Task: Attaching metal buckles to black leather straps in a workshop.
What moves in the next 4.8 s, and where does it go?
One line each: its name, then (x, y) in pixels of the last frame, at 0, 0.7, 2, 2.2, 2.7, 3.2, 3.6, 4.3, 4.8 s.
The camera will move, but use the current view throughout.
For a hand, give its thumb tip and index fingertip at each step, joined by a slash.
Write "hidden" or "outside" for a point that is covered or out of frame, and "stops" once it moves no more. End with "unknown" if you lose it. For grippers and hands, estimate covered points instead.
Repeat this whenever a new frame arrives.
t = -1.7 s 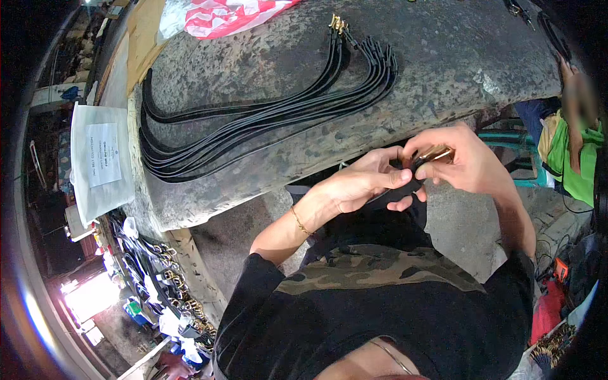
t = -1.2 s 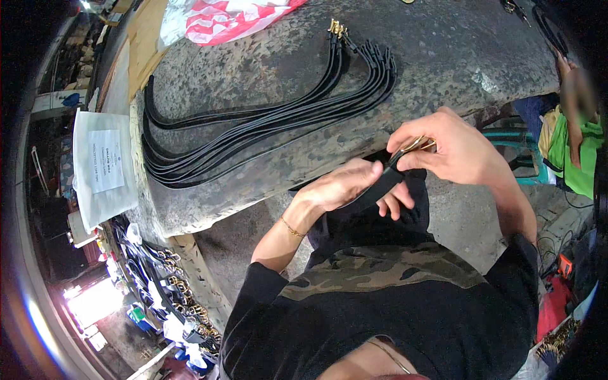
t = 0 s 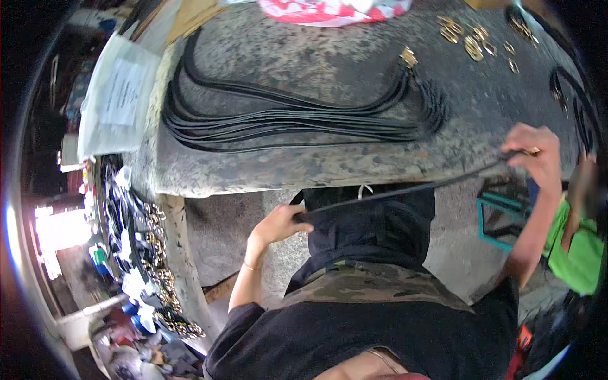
black leather strap with gold buckle: (404, 191) (313, 131) (275, 111) (274, 108) (256, 105) (248, 100) hidden hidden hidden
black leather strap: (285, 146) (285, 146) (285, 146) (285, 146) hidden hidden hidden (325, 186) (343, 191)
left hand: (312, 229)/(307, 215) (163, 132)/(166, 127) (251, 99)/(244, 106) (227, 92)/(219, 99) (199, 67)/(194, 65) (190, 81)/(186, 81) (271, 106)/(267, 91) (447, 151)/(449, 121) (420, 181)/(426, 168)
right hand: (509, 170)/(509, 147) (554, 92)/(554, 82) (398, 57)/(383, 60) (405, 70)/(392, 65) (402, 76)/(399, 67) (402, 78)/(403, 71) (460, 81)/(458, 62) (455, 123)/(459, 113) (448, 113)/(450, 101)

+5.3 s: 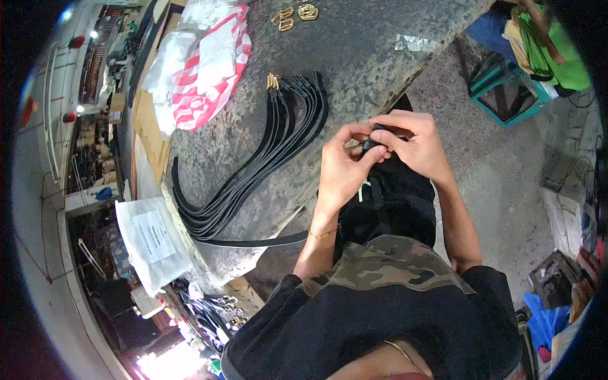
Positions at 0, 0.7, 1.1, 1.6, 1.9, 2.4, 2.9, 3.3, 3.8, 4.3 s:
black leather strap: (296, 237) (280, 242) (285, 243) (282, 245) (282, 246) (282, 250) (282, 249) (282, 249) (284, 249) (274, 249)
left hand: (380, 145)/(373, 129) (325, 151)/(340, 155) (328, 175)/(341, 185) (330, 196)/(339, 203) (323, 195)/(334, 199) (329, 197)/(345, 193) (336, 202)/(352, 201) (332, 199)/(351, 201) (335, 202)/(352, 203) (333, 181)/(346, 168)
right hand: (376, 135)/(373, 125) (331, 138)/(331, 128) (341, 129)/(332, 130) (320, 154)/(325, 160) (317, 173)/(316, 164) (325, 174)/(324, 144) (330, 165)/(333, 148) (334, 184)/(330, 144) (359, 171)/(326, 145) (364, 119)/(360, 113)

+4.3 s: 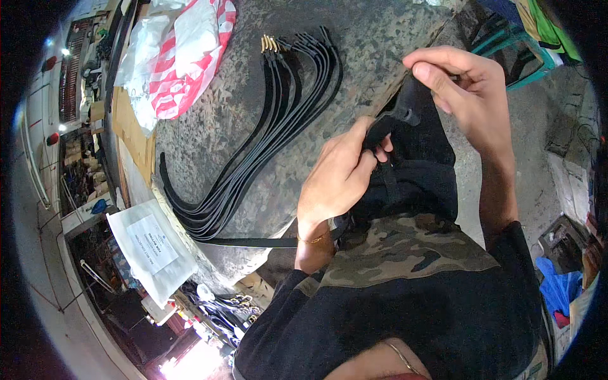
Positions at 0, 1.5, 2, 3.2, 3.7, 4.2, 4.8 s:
black leather strap: (290, 242) (296, 249) (305, 245) (307, 221) (305, 219) stops
gold metal buckle: hidden (368, 83) (366, 119) (360, 128) (355, 125) (367, 123) (373, 119)
left hand: (369, 153)/(383, 136) (365, 116)/(342, 98) (361, 124)/(360, 117) (350, 135)/(340, 131) (352, 131)/(349, 116) (363, 131)/(360, 125) (365, 130)/(361, 126)
right hand: (418, 69)/(408, 63) (373, 75)/(381, 77) (368, 116)/(369, 110) (369, 108)/(367, 105) (371, 107)/(367, 101) (367, 109)/(365, 103) (371, 98)/(369, 97)

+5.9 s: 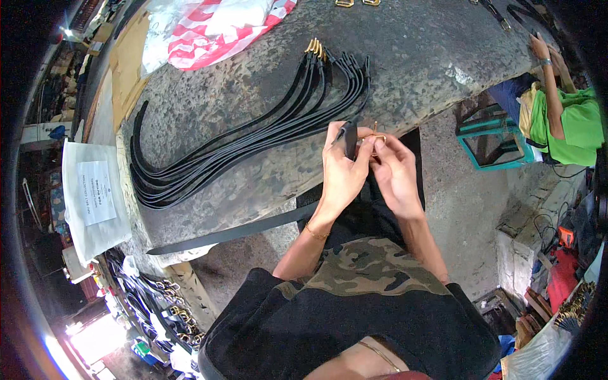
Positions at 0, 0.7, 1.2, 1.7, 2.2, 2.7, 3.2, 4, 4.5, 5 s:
black leather strap: (304, 213) (299, 213) (266, 230) (298, 260) (299, 240) (288, 244) (300, 246) (292, 247) (298, 252) (300, 234)
gold metal buckle: (376, 144) (381, 150) (400, 157) (403, 194) (389, 212) (363, 196) (380, 178) (389, 173) (385, 189) (401, 189)
left hand: (369, 140)/(368, 136) (353, 131)/(367, 132) (361, 163)/(372, 137) (374, 191)/(392, 169) (361, 197)/(368, 207) (348, 190)/(355, 201) (363, 187)/(370, 166) (363, 196)/(345, 190) (347, 199)/(341, 182) (350, 186)/(357, 150)
right hand: (381, 142)/(370, 135) (390, 140)/(381, 142) (398, 151)/(402, 147) (389, 182)/(400, 164) (401, 194)/(376, 181) (371, 193)/(366, 183) (380, 171)/(378, 162) (372, 185)/(373, 175) (367, 195)/(365, 181) (387, 190)/(385, 183)

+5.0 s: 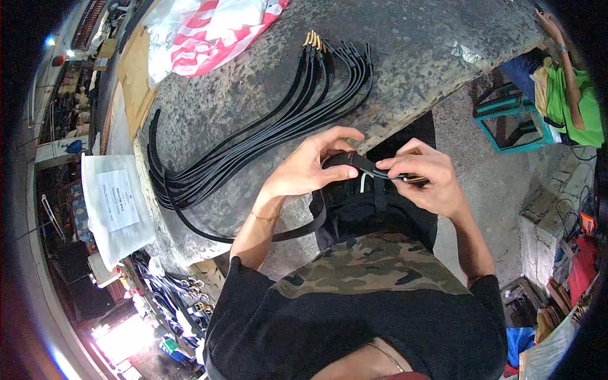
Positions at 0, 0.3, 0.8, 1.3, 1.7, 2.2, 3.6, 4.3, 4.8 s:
black leather strap: (309, 228) (314, 228) (316, 227) (304, 249) (292, 249) (247, 142) (234, 133) (218, 135) (244, 146)
gold metal buckle: (410, 178) (411, 180) (415, 161) (419, 143) (429, 122) outside (316, 34) (292, 39) (302, 44)
left hand: (357, 177)/(363, 140) (378, 190)/(381, 150) (392, 181)/(394, 147) (394, 153)/(394, 142) (382, 190)/(390, 158) (181, 226)/(182, 223) (195, 129)/(189, 122) (208, 102)/(207, 96) (249, 139)/(249, 137)
right hand: (396, 179)/(393, 172) (396, 183)/(393, 174) (403, 175)/(399, 169) (411, 154)/(407, 142) (416, 135)/(411, 124) (508, 0)/outside (317, 29)/(309, 35) (287, 37)/(290, 35) (301, 41)/(297, 40)

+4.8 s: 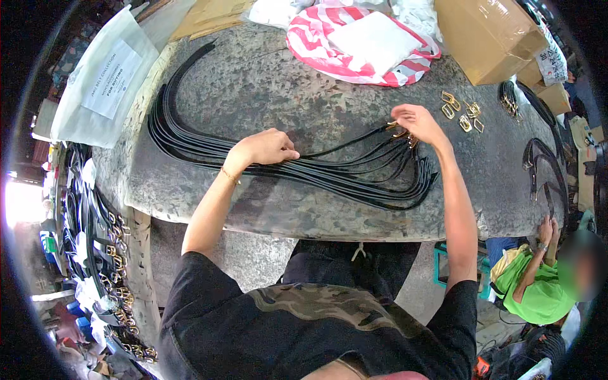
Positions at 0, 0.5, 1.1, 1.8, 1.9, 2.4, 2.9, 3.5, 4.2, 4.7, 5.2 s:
black leather strap: (280, 157) (257, 147) (253, 146) hidden hidden hidden hidden hidden hidden hidden hidden
bundle of black leather straps: (285, 171) (285, 171) (243, 162) (250, 161) (250, 163) (257, 161) (242, 167) (304, 174) (302, 177) (304, 171) (304, 170)
left hand: (293, 157)/(290, 154) (206, 108)/(192, 103) (195, 76)/(176, 68) (200, 76)/(191, 71) (198, 80)/(186, 76) (193, 91)/(178, 88) (205, 140)/(201, 143) (380, 160)/(373, 146) (374, 144)/(367, 139) (392, 172)/(387, 140) (390, 163)/(385, 149)
right hand: (395, 123)/(391, 117) (376, 148)/(385, 145) (379, 149)/(391, 151) (377, 145)/(389, 150) (376, 145)/(387, 151) (377, 141)/(390, 148) (380, 142)/(394, 149) (405, 214)/(410, 206) (415, 156)/(421, 140) (403, 168)/(418, 137) (406, 159)/(410, 134)

